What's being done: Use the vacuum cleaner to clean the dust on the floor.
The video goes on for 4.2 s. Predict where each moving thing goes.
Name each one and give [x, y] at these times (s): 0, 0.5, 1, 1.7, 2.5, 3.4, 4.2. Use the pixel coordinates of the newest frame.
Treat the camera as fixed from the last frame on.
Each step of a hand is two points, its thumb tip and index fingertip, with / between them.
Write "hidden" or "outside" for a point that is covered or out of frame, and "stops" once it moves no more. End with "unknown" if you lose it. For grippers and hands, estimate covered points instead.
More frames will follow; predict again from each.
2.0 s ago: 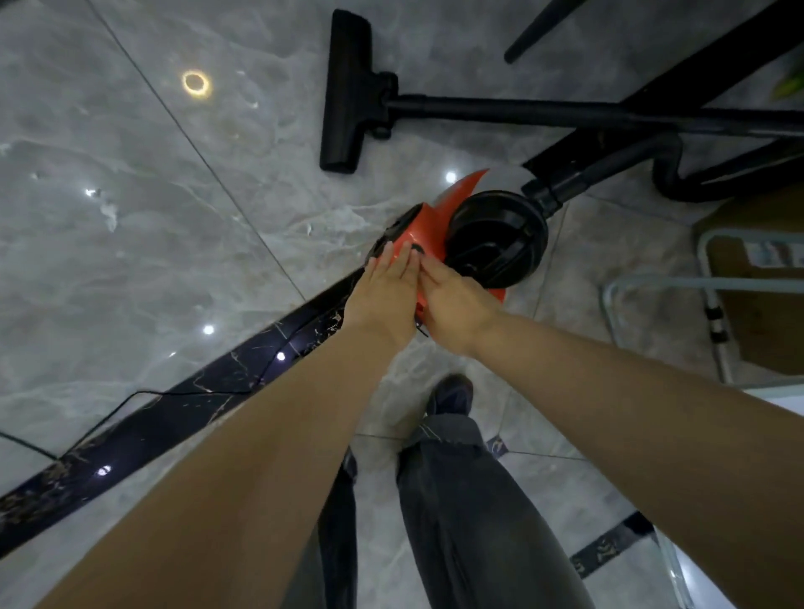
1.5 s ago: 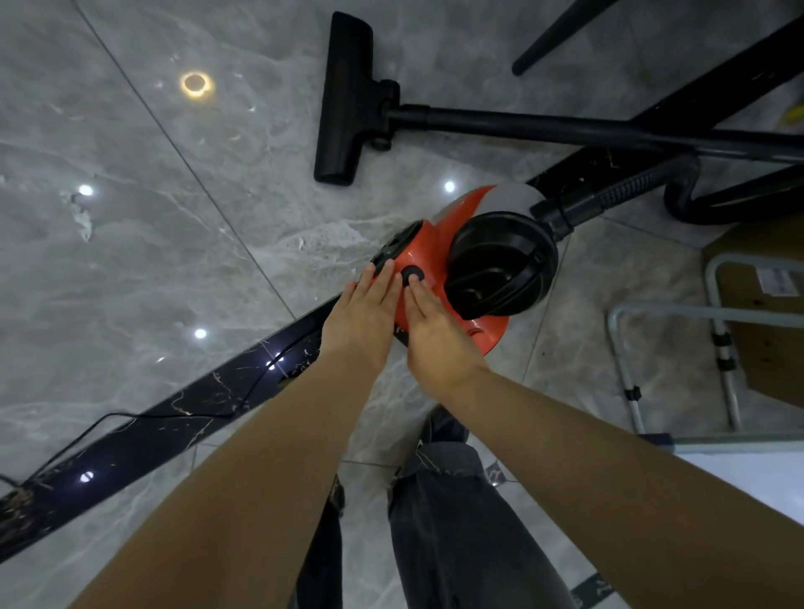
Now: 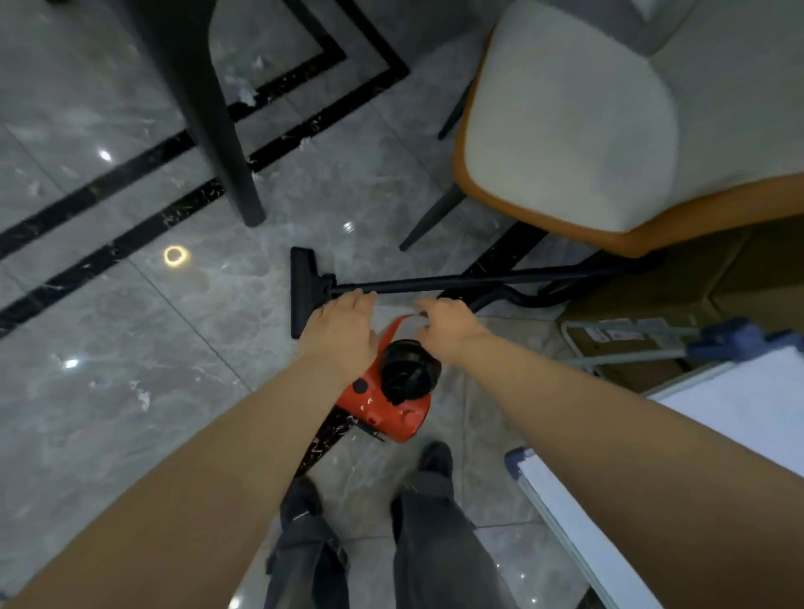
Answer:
black vacuum wand with floor nozzle: [433, 283] [433, 283] [433, 283] [432, 286] [393, 314] [285, 356] [220, 479]
left hand: [372, 326]/[371, 283] [462, 296]/[451, 264] [449, 301]/[441, 278] [443, 302]/[437, 285] [453, 307]/[457, 312] [337, 367]/[367, 371] [284, 500]/[314, 480]
right hand: [423, 327]/[419, 310] [526, 303]/[518, 284] [504, 297]/[507, 264] [494, 284]/[493, 269] [474, 331]/[462, 306] [358, 440]/[338, 382] outside/[281, 533]

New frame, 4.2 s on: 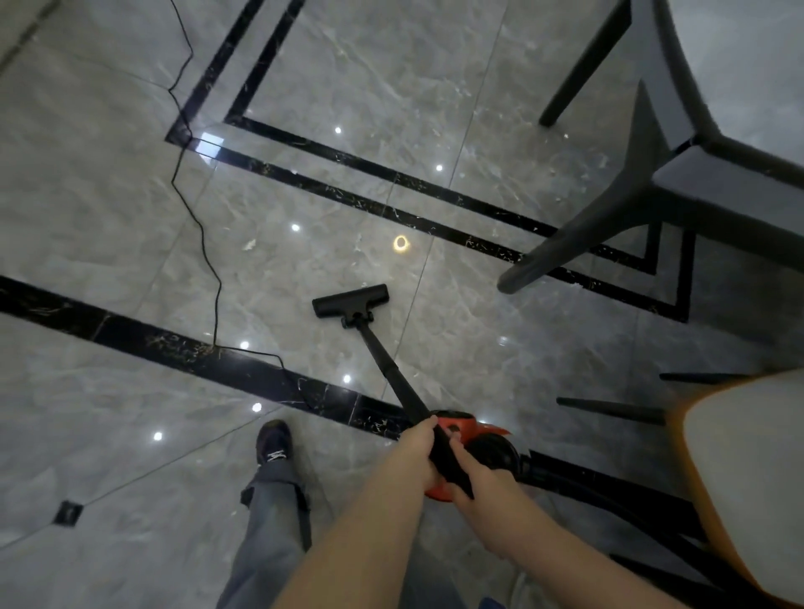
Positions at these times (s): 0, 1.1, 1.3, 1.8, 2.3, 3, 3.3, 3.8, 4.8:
black vacuum wand with floor nozzle: [392, 373] [178, 262] [166, 267] [150, 256] [137, 193] [178, 135] [214, 100] [249, 70] [334, 27]
left hand: [440, 418]/[454, 429] [280, 321]/[290, 331] [271, 321]/[282, 334] [265, 326]/[276, 333] [236, 262]/[248, 265] [254, 213]/[263, 218] [282, 196]/[287, 202] [301, 166]/[306, 175] [348, 148]/[353, 160]
right hand: [443, 481]/[448, 426] [252, 354]/[261, 314] [243, 359]/[254, 318] [240, 360]/[253, 318] [215, 276]/[230, 251] [240, 225]/[251, 204] [266, 205]/[279, 184] [283, 169]/[299, 154] [325, 136]/[347, 129]

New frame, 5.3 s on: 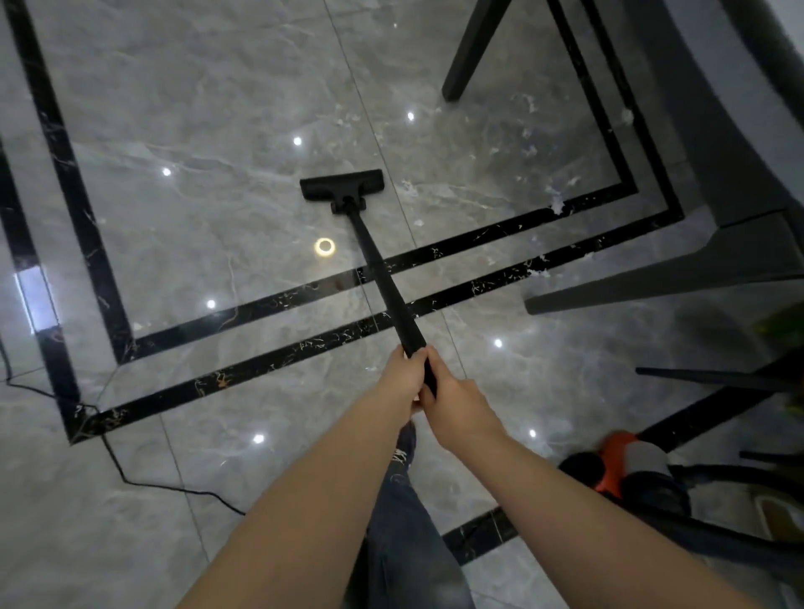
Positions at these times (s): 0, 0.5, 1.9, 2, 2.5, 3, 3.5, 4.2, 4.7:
black vacuum wand with floor nozzle: [384, 281] [447, 253] [377, 142] [388, 154] [415, 139] [451, 241] [478, 178] [526, 181] [547, 141]
left hand: [424, 349]/[428, 347] [475, 328]/[472, 328] [408, 218]/[406, 222] [415, 231]/[415, 240] [433, 204]/[431, 224] [476, 344]/[468, 357] [483, 245]/[481, 259] [503, 268]/[511, 261] [529, 191]/[545, 201]
right hand: [423, 377]/[426, 338] [474, 360]/[482, 318] [400, 235]/[415, 205] [406, 247]/[423, 217] [427, 222]/[442, 193] [459, 368]/[490, 324] [475, 265]/[493, 238] [517, 238]/[536, 220] [534, 201]/[552, 183]

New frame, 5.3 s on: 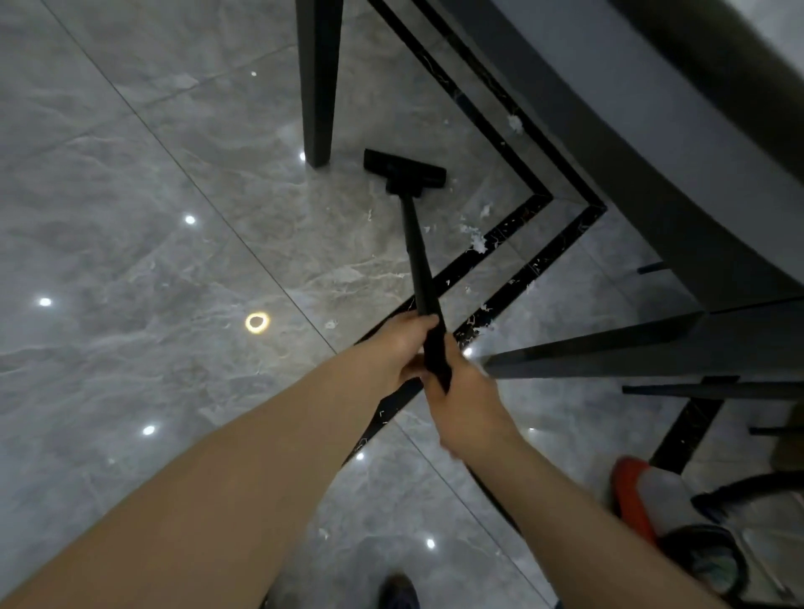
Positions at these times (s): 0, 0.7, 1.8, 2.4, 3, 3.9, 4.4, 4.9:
black vacuum wand with floor nozzle: [418, 261] [400, 362] [402, 476] [409, 503] [385, 370] [479, 309] [499, 327] [506, 362]
left hand: [437, 319]/[440, 320] [429, 443]/[398, 439] [439, 585]/[414, 573] outside [424, 453]/[400, 446] [457, 400]/[459, 394] [486, 397]/[490, 393] [512, 452]/[503, 435]
right hand: [426, 371]/[436, 323] [404, 561]/[436, 480] outside outside [406, 557]/[425, 479] [483, 376]/[498, 330] [492, 405]/[510, 357] [498, 511]/[526, 451]

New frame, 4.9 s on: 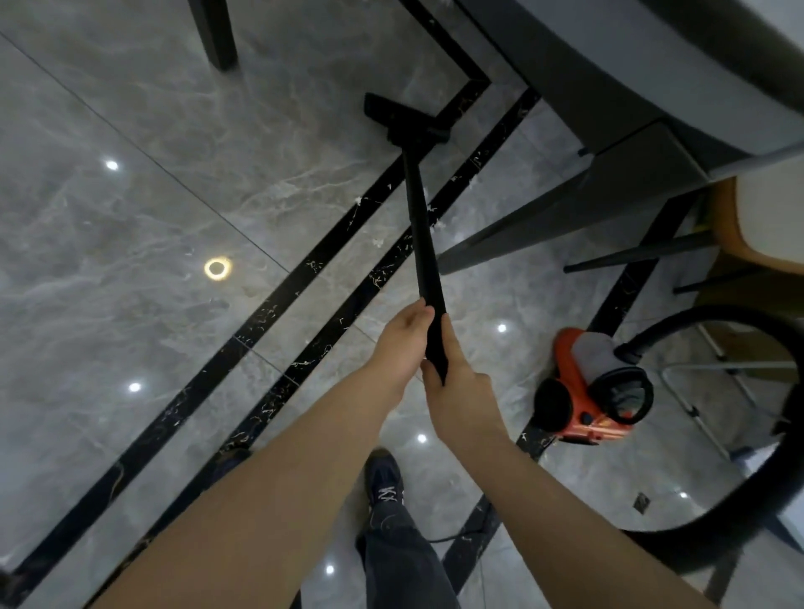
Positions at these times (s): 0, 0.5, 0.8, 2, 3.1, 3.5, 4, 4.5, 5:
black vacuum wand with floor nozzle: [421, 232] [410, 298] [424, 315] [455, 320] [439, 305] [363, 354] [378, 374] [435, 381] [433, 461]
left hand: [433, 310]/[430, 302] [435, 393]/[406, 349] [447, 416]/[418, 367] [452, 390]/[436, 374] [404, 342]/[408, 352] [374, 442]/[374, 445] [399, 449]/[401, 447] [442, 445]/[439, 443] [454, 538]/[449, 545]
right hand: [422, 356]/[444, 307] [414, 458]/[438, 401] [419, 485]/[451, 432] [429, 437]/[458, 387] [402, 393]/[438, 352] [338, 528]/[375, 450] [379, 557]/[407, 483] [421, 528]/[447, 463] outside/[461, 561]

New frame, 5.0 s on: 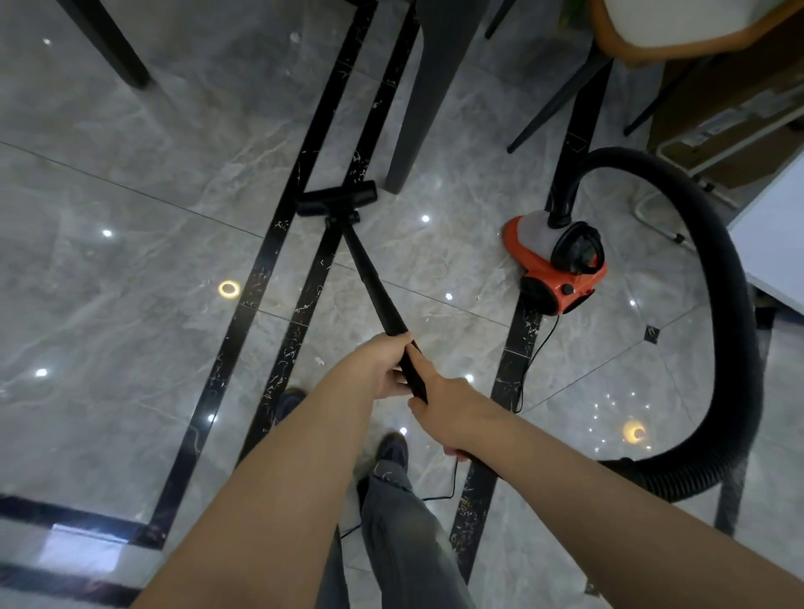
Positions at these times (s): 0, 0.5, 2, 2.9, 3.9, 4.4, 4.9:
black vacuum wand with floor nozzle: [372, 281] [408, 348] [247, 232] [219, 105] [260, 103] [277, 88] [257, 75]
left hand: [413, 337]/[416, 348] [464, 396]/[475, 411] [304, 304]/[318, 294] [231, 152]/[250, 152] [283, 137]/[287, 128] [280, 130]/[293, 130] [253, 123]/[269, 121]
right hand: [412, 391]/[408, 335] [483, 458]/[463, 396] [298, 327]/[298, 277] [249, 186]/[254, 144] [276, 172]/[281, 138] [281, 129]/[296, 110] [268, 109]/[276, 90]

